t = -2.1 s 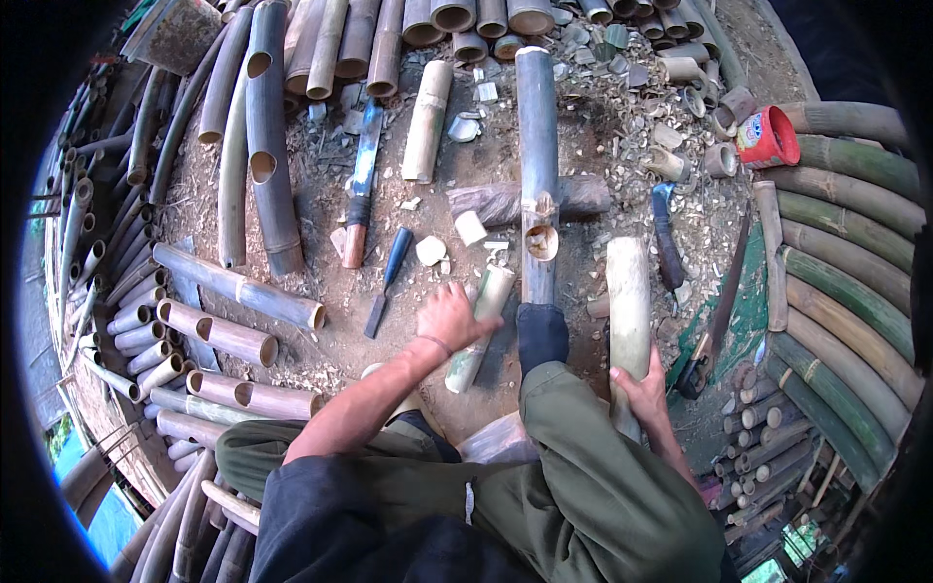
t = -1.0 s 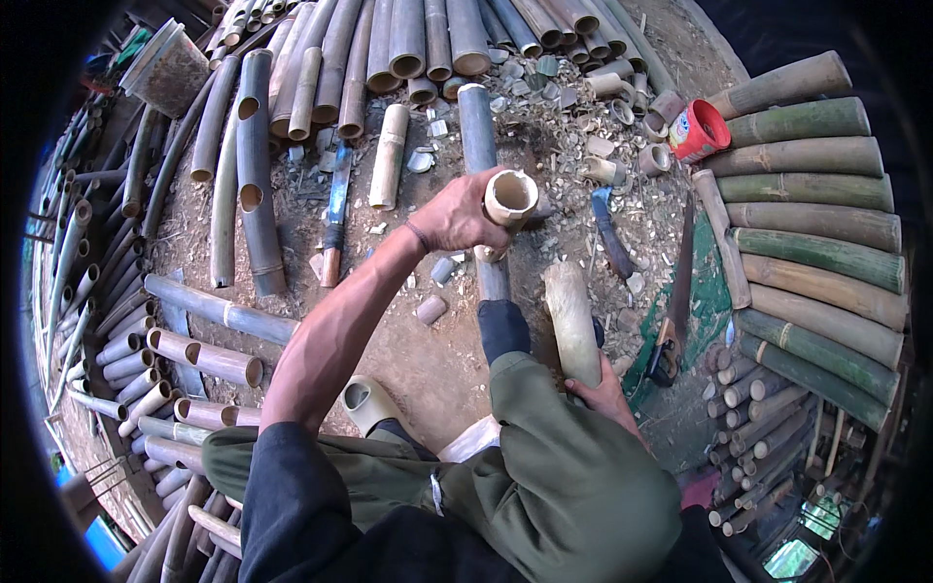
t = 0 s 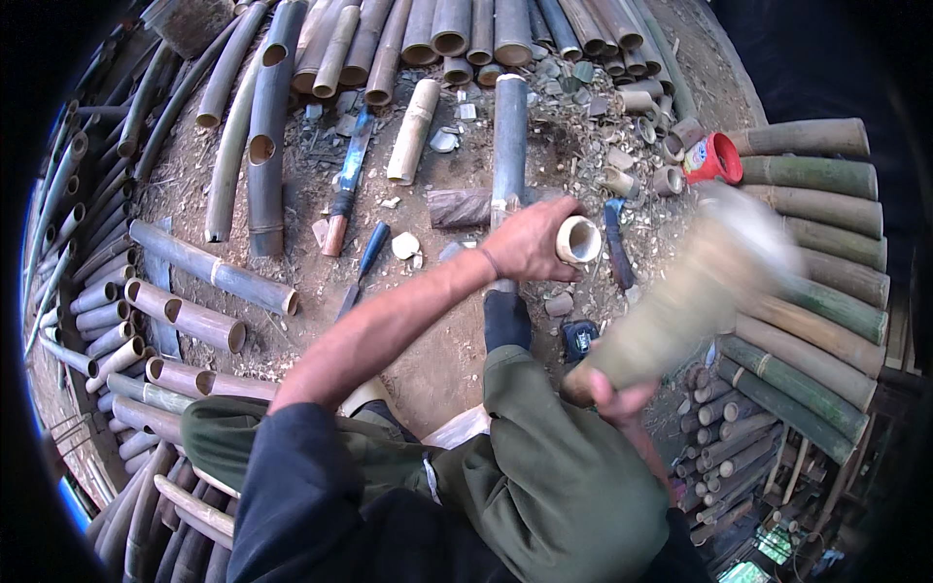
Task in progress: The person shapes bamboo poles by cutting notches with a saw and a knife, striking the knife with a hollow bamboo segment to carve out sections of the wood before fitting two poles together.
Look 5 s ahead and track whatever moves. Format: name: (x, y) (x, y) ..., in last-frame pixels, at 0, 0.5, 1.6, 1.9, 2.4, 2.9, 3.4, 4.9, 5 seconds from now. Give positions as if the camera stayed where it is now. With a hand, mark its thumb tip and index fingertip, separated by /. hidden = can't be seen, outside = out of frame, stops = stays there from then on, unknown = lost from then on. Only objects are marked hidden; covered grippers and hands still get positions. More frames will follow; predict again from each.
thick pale bamboo mallet: (682, 309) (616, 277) (616, 301) (605, 305) stops
short green and cream bamboo tube: (561, 242) (538, 242) (442, 225) (421, 235) (421, 235) (421, 235) (421, 235) (387, 256) (403, 260)
blue-gray bamboo pole with one hole: (507, 201) (507, 201) (507, 201) (507, 201) (507, 201) (507, 201) (507, 201) (443, 231) (449, 231)
long pale green shaved bamboo pole: (230, 146) (230, 146) (230, 146) (230, 146) (230, 146) (230, 146) (230, 118) (485, 223) (492, 223)
pinkish-brown bamboo piece with two holes: (208, 383) (208, 383) (208, 383) (208, 383) (208, 366) (204, 354) stops
left hand: (568, 268)/(571, 218) (572, 273)/(573, 230) (439, 225)/(433, 220) (283, 246)/(278, 247) (217, 359)/(213, 387) (235, 226)/(194, 218) (256, 232)/(267, 212) (464, 324)/(444, 312) (476, 323)/(457, 312)
right hand: (583, 371)/(622, 313) (597, 375)/(625, 333) (607, 335)/(626, 305) (598, 306)/(616, 280) (582, 269)/(597, 242) (599, 303)/(617, 277) (602, 315)/(620, 285) (481, 283)/(483, 272) (488, 281)/(480, 271)

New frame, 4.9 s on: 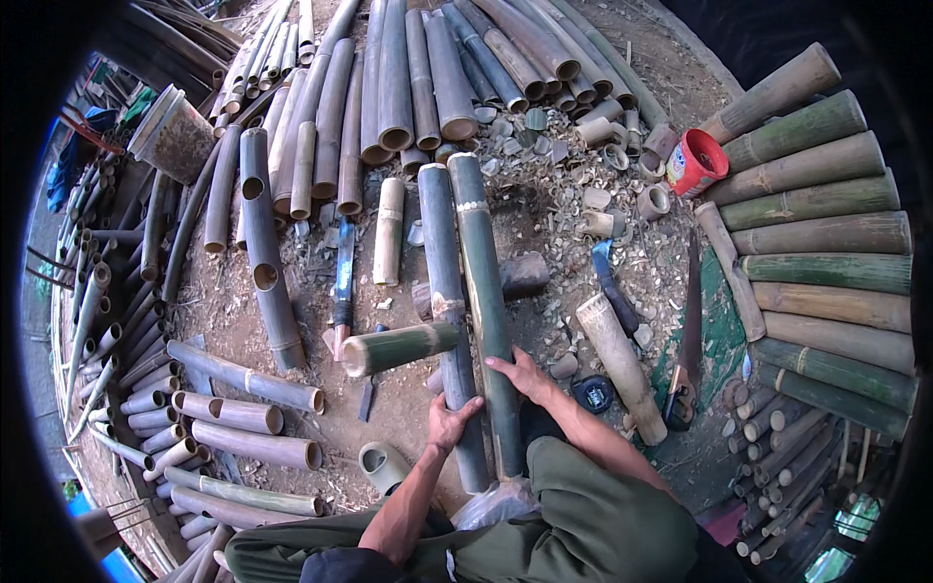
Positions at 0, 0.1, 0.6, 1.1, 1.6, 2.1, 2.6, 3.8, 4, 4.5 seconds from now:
short green and cream bamboo tube: (401, 347) (415, 348) (466, 353) (467, 353) (476, 340) (476, 335) (479, 289) (493, 324) (498, 342) (499, 350)
blue-gray bamboo pole with one hole: (449, 313) (455, 312) (452, 304) (452, 303) (456, 296) (454, 296) (456, 318) (458, 305) stops
long pale green shaved bamboo pole: (485, 299) (491, 298) (486, 293) (486, 295) (491, 291) (488, 296) (491, 331) (487, 296) stops
short curved knife with dark handle: (612, 287) (612, 287) (612, 287) (612, 287) (612, 287) (614, 281) (707, 362) (532, 357) hidden hidden
left hand: (479, 400)/(463, 390) (490, 399)/(474, 388) (504, 409)/(450, 376) (496, 409)/(446, 371) (497, 403)/(445, 366) (498, 401)/(450, 366) (495, 392)/(453, 358) (498, 401)/(444, 364) stops
right hand: (488, 360)/(494, 345) (494, 358)/(489, 346) (493, 363)/(503, 341) (498, 364)/(492, 352) (509, 352)/(527, 327) (619, 307)/(624, 285) (713, 350)/(706, 323) (531, 360)/(530, 348) (528, 352)/(528, 341) (528, 352)/(528, 340)

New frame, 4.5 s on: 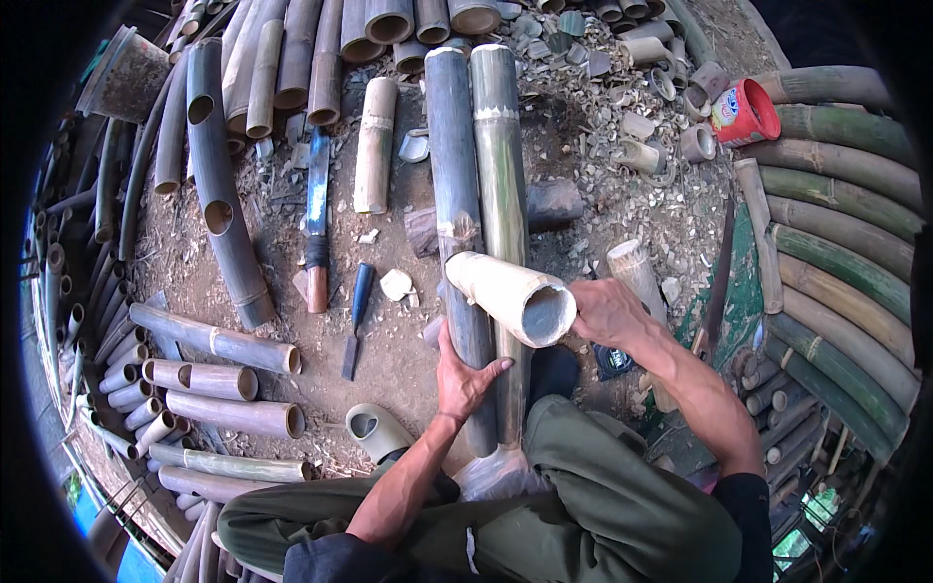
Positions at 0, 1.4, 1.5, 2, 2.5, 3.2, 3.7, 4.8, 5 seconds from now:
short green and cream bamboo tube: (510, 296) (244, 331) (247, 322) (385, 306) (480, 285) (470, 293) hidden (189, 270) (189, 270)
blue-gray bamboo pole with one hole: (461, 233) (222, 342) (223, 331) (296, 274) (361, 255) (359, 272) (260, 204) (241, 243) (241, 243)
long pale green shaved bamboo pole: (504, 226) (508, 235) (508, 235) (508, 235) (508, 235) (508, 235) (508, 235) (504, 255) (509, 250)
long machete with wooden handle: (316, 219) (326, 218) (336, 204) (594, 186) (634, 216) (573, 260) (822, 168) (766, 371) (752, 386)
left hand: (511, 363)/(443, 317) (268, 410)/(269, 375) (263, 401)/(262, 368) (343, 464)/(342, 374) (416, 444)/(403, 353) (418, 449)/(401, 359) (305, 320)/(232, 248) (527, 268)/(490, 259) (526, 267)/(489, 254)
right hand: (554, 309)/(553, 292) (327, 278)/(330, 264) (336, 261)/(340, 250) (607, 290)/(611, 241) (649, 298)/(643, 273) (628, 269)/(627, 256) (818, 197)/(822, 177) (744, 410)/(751, 388) (723, 430)/(738, 401)

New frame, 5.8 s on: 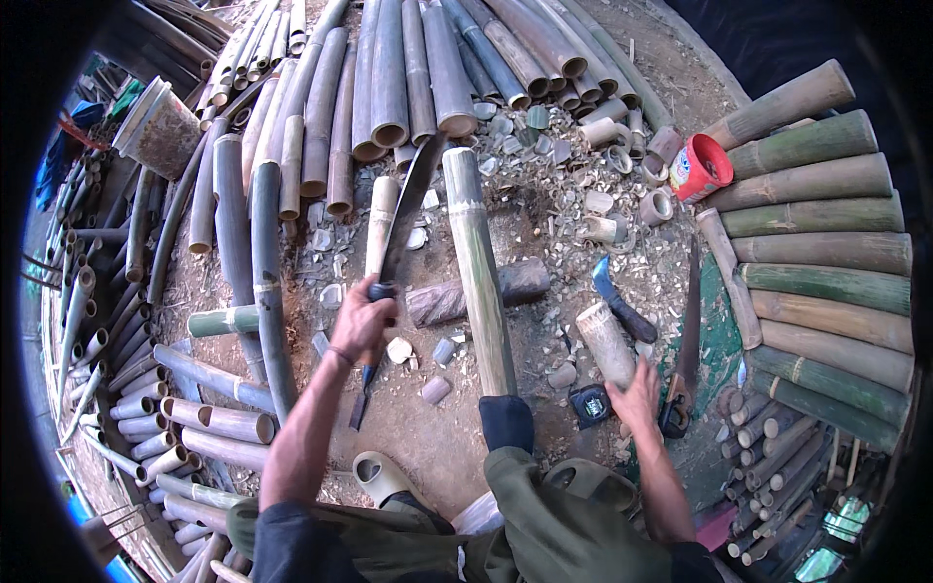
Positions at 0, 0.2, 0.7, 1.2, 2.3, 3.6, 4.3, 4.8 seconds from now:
thick pale bamboo mallet: (612, 357) (612, 363) (661, 300) (517, 289) (640, 225) (487, 349) (500, 469) (554, 336)
long machete with wooden handle: (399, 240) (407, 273) (410, 315) (409, 314) (419, 280) (402, 381) (422, 360) (418, 353)
left hand: (397, 304)/(396, 293) (384, 300)/(364, 302) (397, 323)/(365, 321) (399, 325)/(367, 328) (403, 290)/(365, 277) (390, 387)/(383, 375) (388, 374)/(381, 364) (390, 366)/(384, 357)
right hand: (604, 386)/(639, 353) (613, 394)/(638, 366) (654, 377)/(656, 326) (551, 343)/(556, 264) (617, 298)/(644, 238) (552, 395)/(544, 328) (558, 423)/(518, 407) (587, 380)/(547, 348)

